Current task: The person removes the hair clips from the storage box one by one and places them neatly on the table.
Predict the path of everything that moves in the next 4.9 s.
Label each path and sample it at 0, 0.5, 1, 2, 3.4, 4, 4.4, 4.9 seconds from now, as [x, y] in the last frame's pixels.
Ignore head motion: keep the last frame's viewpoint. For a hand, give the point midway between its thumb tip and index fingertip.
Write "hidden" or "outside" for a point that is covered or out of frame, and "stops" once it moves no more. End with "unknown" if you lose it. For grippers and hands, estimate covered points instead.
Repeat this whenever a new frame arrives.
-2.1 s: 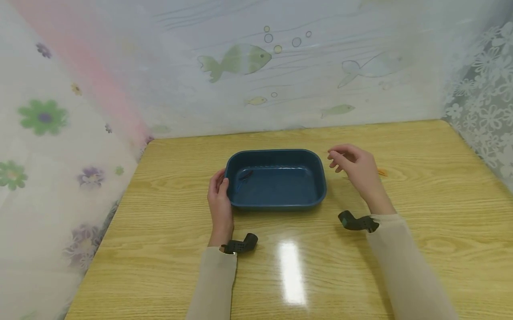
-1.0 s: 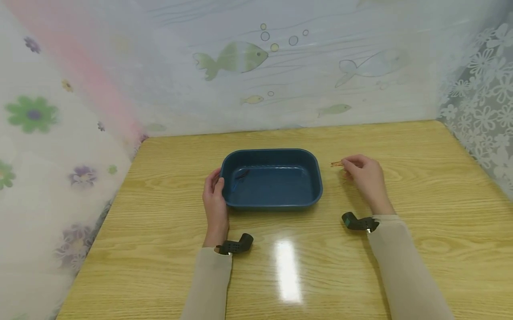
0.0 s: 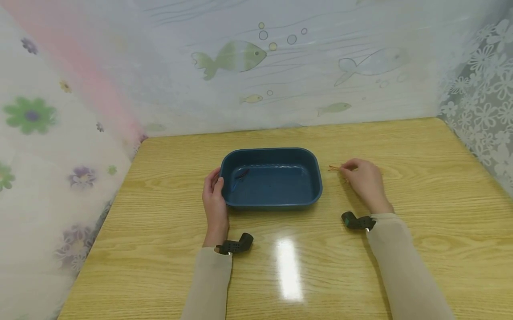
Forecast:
right hand: [339, 168] [337, 172] [339, 175] [337, 161] [316, 160] [292, 161] [274, 158] [262, 159]

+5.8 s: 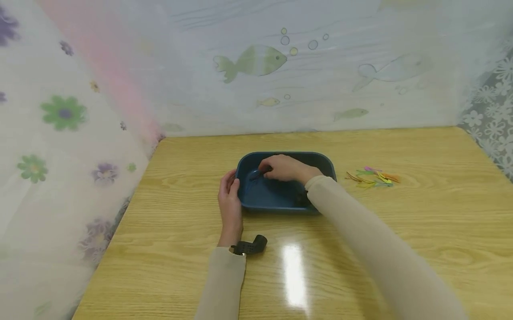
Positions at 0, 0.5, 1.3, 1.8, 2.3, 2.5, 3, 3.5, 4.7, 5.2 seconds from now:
dark red hair clip: [256, 176] [259, 174] [261, 175] [266, 170] [276, 166] [279, 167] [283, 165] [294, 162] [325, 166] [337, 170]
right hand: [259, 173] [256, 176] [262, 177] [269, 171] [278, 166] [281, 166] [285, 164] [296, 160] [329, 166] [341, 170]

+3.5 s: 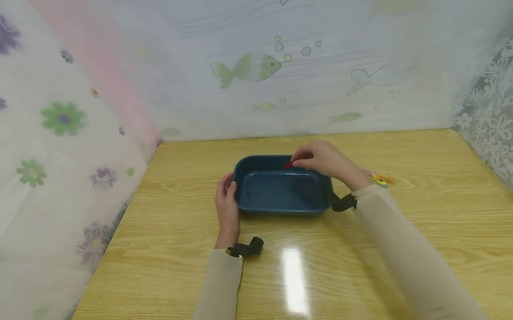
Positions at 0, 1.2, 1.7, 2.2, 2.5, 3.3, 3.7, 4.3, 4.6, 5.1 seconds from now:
dark red hair clip: [289, 165] [319, 169] [332, 174] [348, 173] [355, 169] [376, 169] [384, 170] [390, 171] [394, 172] [394, 174]
right hand: [291, 164] [323, 169] [335, 173] [352, 171] [359, 167] [381, 167] [387, 169] [394, 171] [398, 174] [398, 175]

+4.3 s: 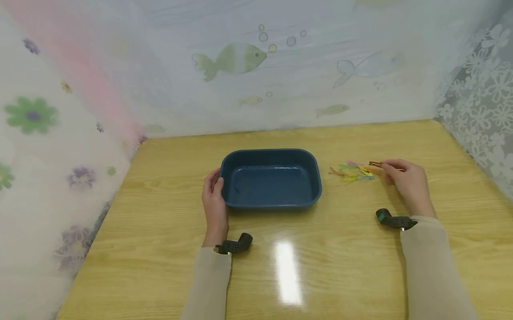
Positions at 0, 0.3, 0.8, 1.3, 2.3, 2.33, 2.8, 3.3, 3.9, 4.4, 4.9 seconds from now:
right hand: [381, 164] [384, 166] [384, 167] [383, 168] [386, 164] [387, 164] [384, 158] [370, 154] [348, 154] [327, 161] [308, 168]

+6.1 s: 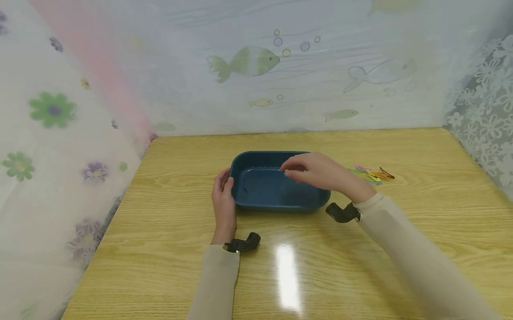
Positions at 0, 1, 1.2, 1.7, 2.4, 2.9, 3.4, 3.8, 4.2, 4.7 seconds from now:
right hand: [281, 173] [253, 168] [250, 172] [244, 181] [242, 185] [241, 186] [245, 183] [251, 181] [262, 182] [285, 181]

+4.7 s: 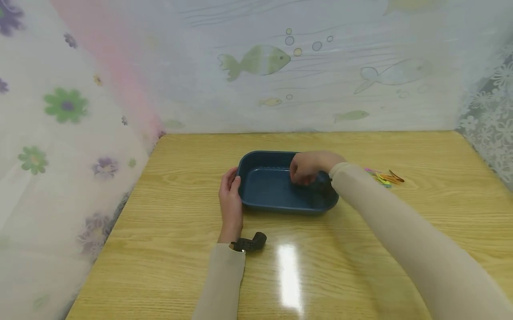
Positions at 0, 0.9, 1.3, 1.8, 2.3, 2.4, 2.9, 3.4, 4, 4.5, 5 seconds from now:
blue hair clip: hidden hidden hidden hidden [313, 182] [314, 183] [324, 180] [341, 173] [358, 170] [373, 172] [379, 182]
right hand: [292, 181] [303, 186] [305, 180] [300, 178] [302, 179] [303, 179] [313, 175] [330, 171] [353, 172] [370, 174] [376, 182]

